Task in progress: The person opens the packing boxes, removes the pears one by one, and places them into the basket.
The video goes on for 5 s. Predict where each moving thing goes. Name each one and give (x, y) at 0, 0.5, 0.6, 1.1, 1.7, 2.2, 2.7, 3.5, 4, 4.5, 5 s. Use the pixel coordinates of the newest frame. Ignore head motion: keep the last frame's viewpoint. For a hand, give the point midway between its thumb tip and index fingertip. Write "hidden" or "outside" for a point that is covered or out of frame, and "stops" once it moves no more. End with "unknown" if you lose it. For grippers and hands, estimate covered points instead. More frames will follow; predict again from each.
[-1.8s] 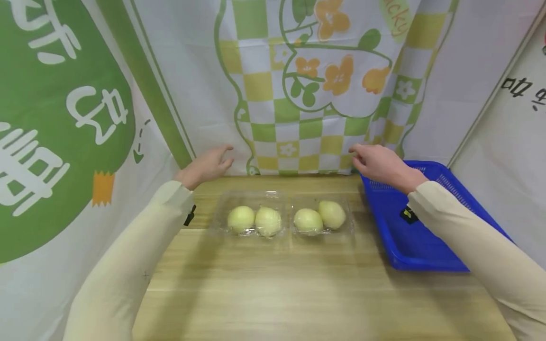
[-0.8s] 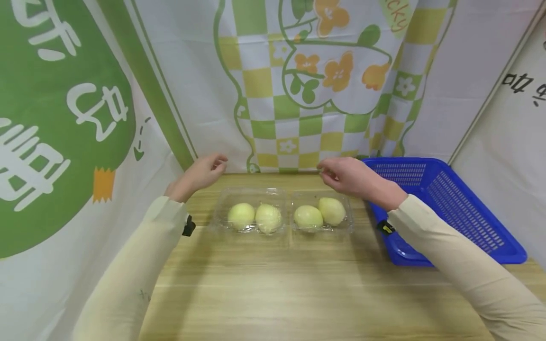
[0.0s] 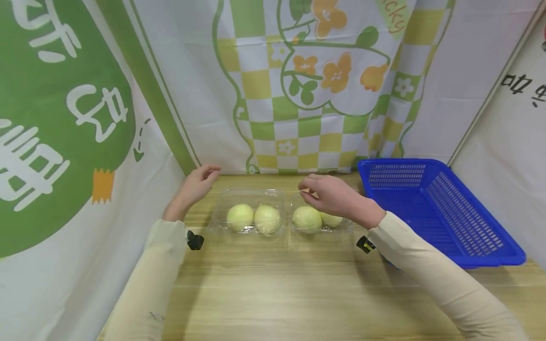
left hand: (214, 170) (211, 180) (210, 182) (208, 188) (210, 194) (211, 196) (212, 197) (212, 197) (210, 198) (210, 202) (211, 208)
right hand: (293, 193) (279, 207) (277, 209) (268, 220) (263, 227) stops

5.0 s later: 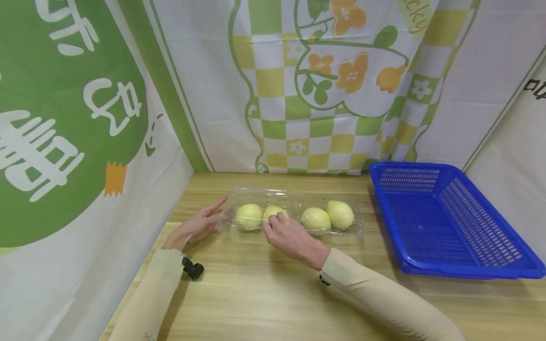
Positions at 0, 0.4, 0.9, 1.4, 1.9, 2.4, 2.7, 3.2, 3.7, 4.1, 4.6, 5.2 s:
right hand: (268, 226) (269, 227) (268, 226) (264, 225) (262, 220) (263, 215) (264, 213) (265, 211) (264, 208) (264, 206) (261, 203) (262, 200)

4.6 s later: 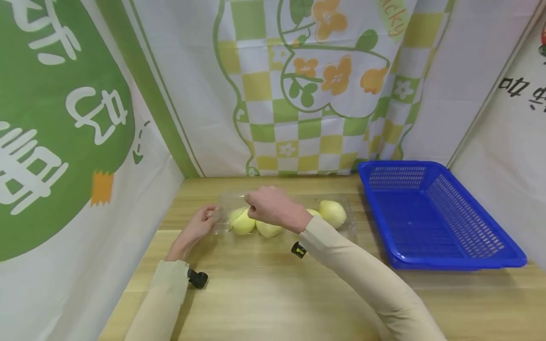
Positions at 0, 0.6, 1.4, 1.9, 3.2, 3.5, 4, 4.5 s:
right hand: (251, 206) (252, 203) (254, 179) (259, 168) (280, 160) (288, 163) (307, 166) (342, 168)

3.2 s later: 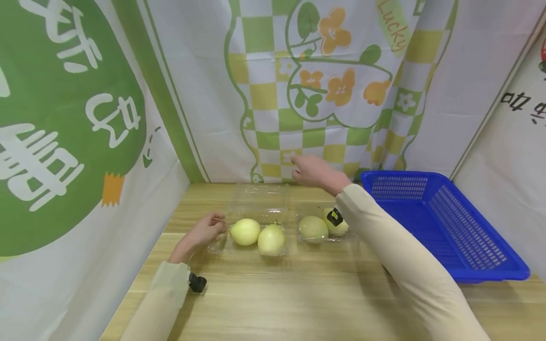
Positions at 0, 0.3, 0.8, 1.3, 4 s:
left hand: (218, 219) (217, 219) (214, 214) (226, 213) (251, 226)
right hand: (284, 167) (292, 169) (311, 172) (345, 175) (467, 217)

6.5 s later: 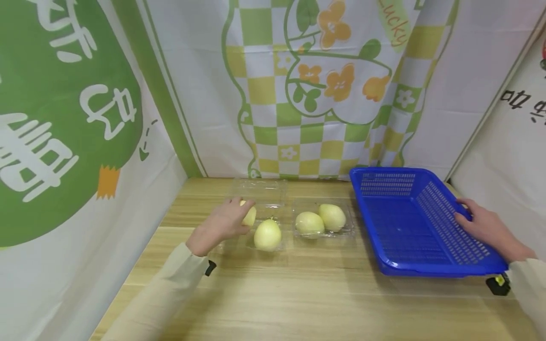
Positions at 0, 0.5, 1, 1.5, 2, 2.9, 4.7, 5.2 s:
pale yellow pear: (245, 213) (267, 206) (296, 199) (316, 191) (333, 187) (364, 177) (417, 196) (420, 201)
left hand: (246, 215) (269, 208) (296, 202) (315, 195) (332, 189) (360, 180) (415, 195) unknown

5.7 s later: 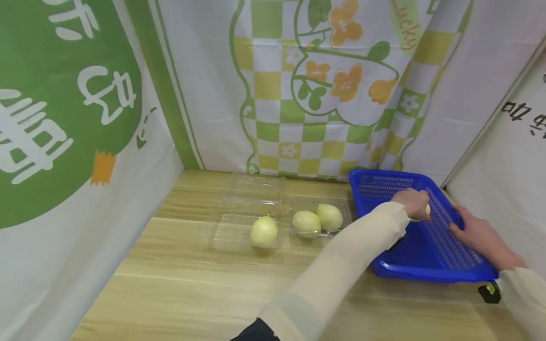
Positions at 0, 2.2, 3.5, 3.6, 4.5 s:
pale yellow pear: (421, 210) (408, 224) stops
left hand: (415, 213) (410, 202) (393, 192) (390, 190) (363, 202)

